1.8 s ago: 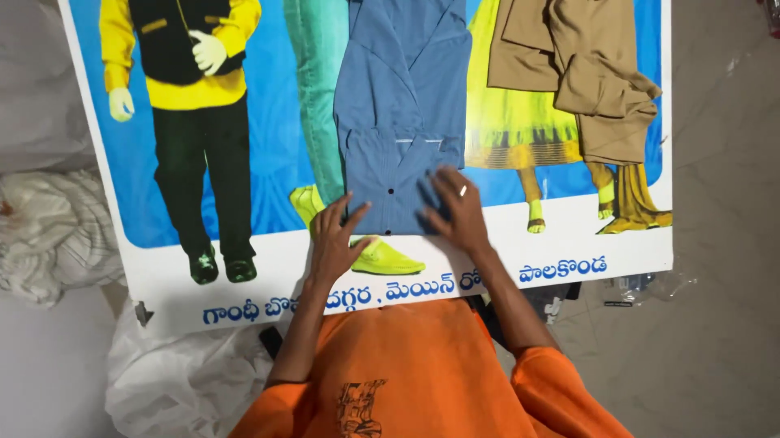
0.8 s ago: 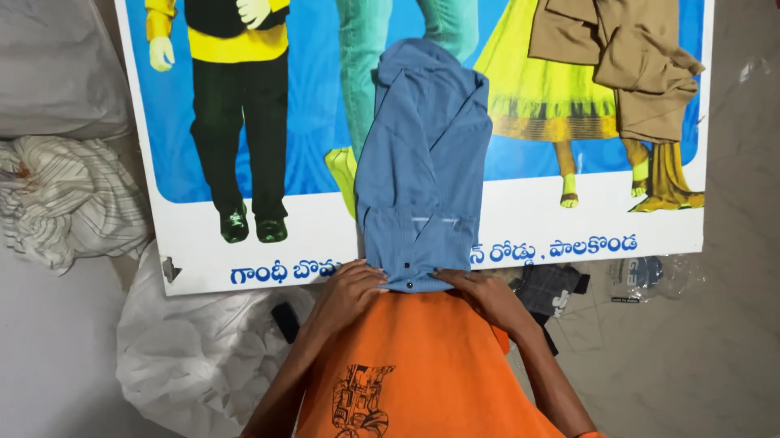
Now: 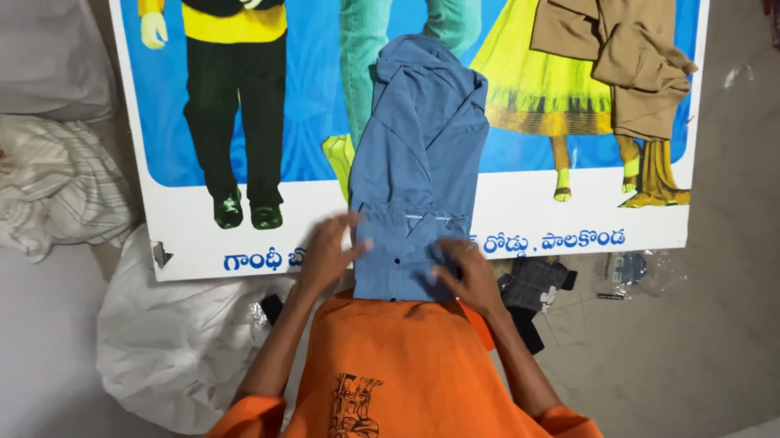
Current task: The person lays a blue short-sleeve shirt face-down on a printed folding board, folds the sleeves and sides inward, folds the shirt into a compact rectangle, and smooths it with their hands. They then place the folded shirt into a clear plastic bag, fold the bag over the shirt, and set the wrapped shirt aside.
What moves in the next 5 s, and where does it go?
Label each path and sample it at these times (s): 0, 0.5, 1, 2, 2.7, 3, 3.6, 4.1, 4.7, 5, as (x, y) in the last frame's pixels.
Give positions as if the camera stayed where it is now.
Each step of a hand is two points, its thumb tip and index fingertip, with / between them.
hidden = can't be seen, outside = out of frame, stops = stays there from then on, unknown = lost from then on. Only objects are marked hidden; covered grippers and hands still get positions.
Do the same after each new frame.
blue button-up shirt: (416, 168) (418, 150) (401, 74) (410, 81) (413, 84) (409, 96) (409, 117) (404, 105) (404, 101) (404, 114)
left hand: (377, 256)/(370, 233) (400, 148)/(397, 116) (377, 66)/(372, 31) (360, 81)/(353, 78) (380, 51)/(359, 54) (368, 55)/(363, 59) (368, 51)/(361, 53) (367, 35)/(357, 33) (366, 31)/(359, 28) (369, 38)/(359, 36)
right hand: (429, 280)/(430, 254) (432, 181)/(451, 154) (426, 97)/(445, 64) (448, 93)/(460, 93) (458, 48)/(467, 58) (461, 48)/(463, 54) (453, 32)/(457, 37) (435, 12)/(456, 20) (446, 7)/(460, 11) (440, 14)/(446, 29)

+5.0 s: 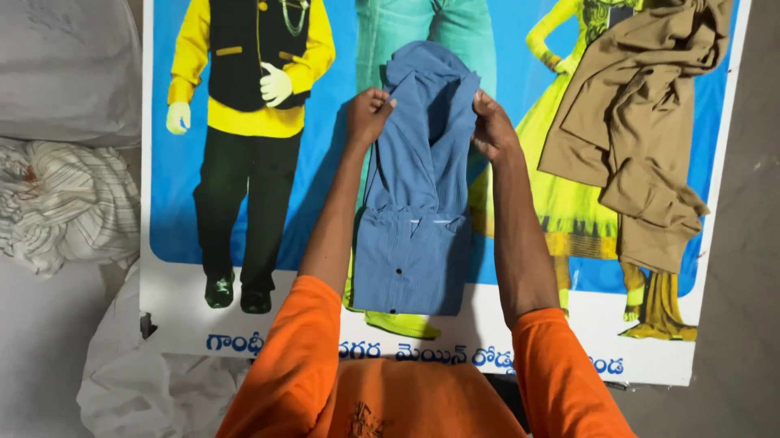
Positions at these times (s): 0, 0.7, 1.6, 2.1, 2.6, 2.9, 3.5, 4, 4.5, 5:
blue button-up shirt: (419, 178) (422, 178) (442, 212) (446, 220) (440, 280) (436, 240) (433, 222) (436, 227) (432, 228) (427, 311)
left hand: (395, 99)/(386, 95) (389, 109)/(381, 76) (401, 339)/(405, 298) (382, 315)/(408, 301) (379, 369)/(398, 358) (396, 281)/(391, 264) (400, 223)/(389, 193) (404, 324)/(412, 294) (386, 288)/(398, 271) (392, 324)/(386, 296)
right hand: (471, 92)/(474, 106) (480, 111)/(503, 83) (435, 335)/(446, 303) (455, 325)/(444, 303) (467, 386)/(449, 369) (488, 289)/(472, 271) (481, 220)/(473, 211) (443, 314)/(443, 287) (455, 298)/(438, 280) (480, 331)/(464, 303)

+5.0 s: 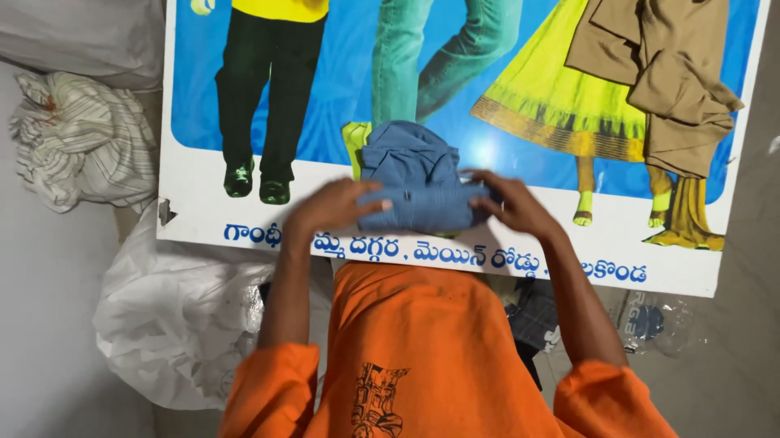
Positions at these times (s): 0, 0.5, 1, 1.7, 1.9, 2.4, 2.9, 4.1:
blue button-up shirt: (420, 183) (408, 165) (406, 170) (407, 170) (409, 168) (404, 182) stops
left hand: (387, 205)/(382, 188) (385, 157)/(367, 127) (392, 166)/(357, 148) (372, 156)/(361, 154) (375, 158)/(350, 157) (409, 181)/(398, 147) (380, 172)/(360, 147) (373, 145)/(355, 138)
right hand: (474, 209)/(456, 174) (435, 161)/(457, 117) (449, 144)/(451, 124) (463, 157)/(470, 166) (460, 157)/(464, 158) (413, 166)/(418, 134) (426, 148)/(443, 137) (446, 136)/(445, 121)

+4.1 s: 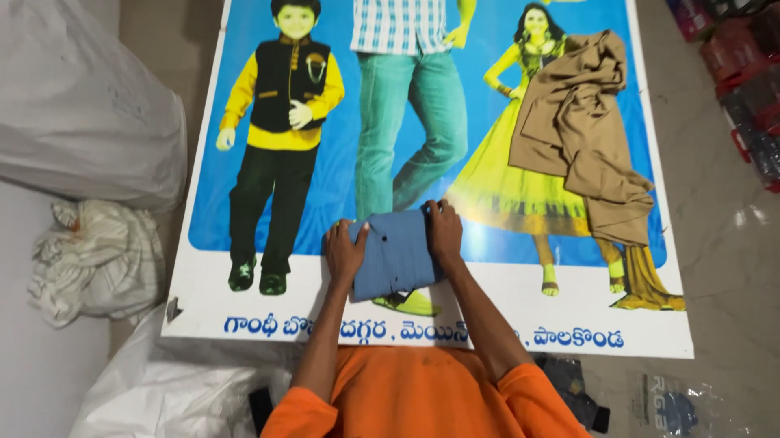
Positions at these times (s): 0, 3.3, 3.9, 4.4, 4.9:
right hand: (430, 217)/(427, 204) (405, 236)/(394, 211) (398, 220)/(389, 196) (397, 245)/(393, 216) (417, 203)/(431, 198)

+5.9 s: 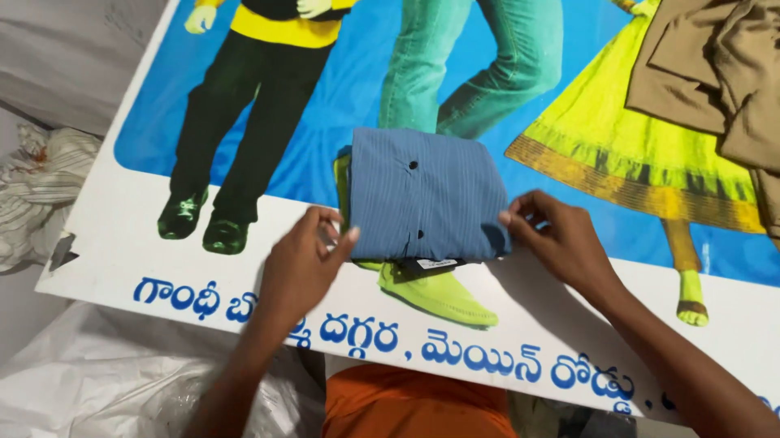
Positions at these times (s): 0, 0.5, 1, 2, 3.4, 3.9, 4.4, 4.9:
blue button-up shirt: (427, 196) (423, 190) (428, 204) (428, 198) (439, 193) (438, 199) stops
left hand: (357, 232)/(335, 218) (373, 250)/(350, 251) (375, 261)/(355, 268) (210, 342)/(215, 340) (442, 254)/(432, 255) (435, 270)/(434, 257) (426, 266)/(421, 256) (429, 267)/(421, 253)
right hand: (506, 205)/(518, 199) (479, 241)/(497, 241) (497, 235)/(499, 207) (453, 268)/(457, 237) (445, 249)/(450, 246) (438, 250)/(447, 251) (440, 254)/(444, 250) (441, 259)/(442, 256)

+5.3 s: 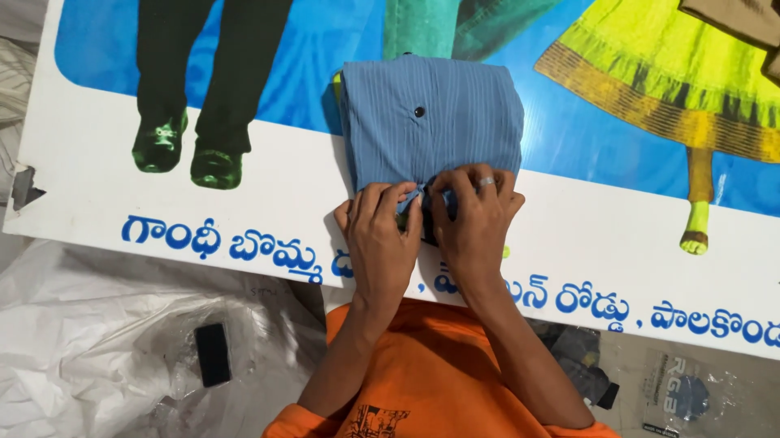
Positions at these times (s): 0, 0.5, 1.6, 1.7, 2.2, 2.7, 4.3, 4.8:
blue button-up shirt: (433, 130) (437, 130) (436, 132) (438, 132) (415, 123) stops
left hand: (418, 199)/(409, 188) (421, 202)/(412, 190) (419, 205)/(411, 193) (421, 204)/(412, 193) (356, 217)/(350, 201) (69, 392)/(31, 405) (115, 355)/(120, 353) (269, 357)/(216, 365)
right hand: (435, 192)/(444, 181) (436, 198)/(439, 190) (433, 199)/(440, 192) (438, 198)/(444, 191) (464, 192)/(467, 181) (495, 220)/(508, 194) unknown

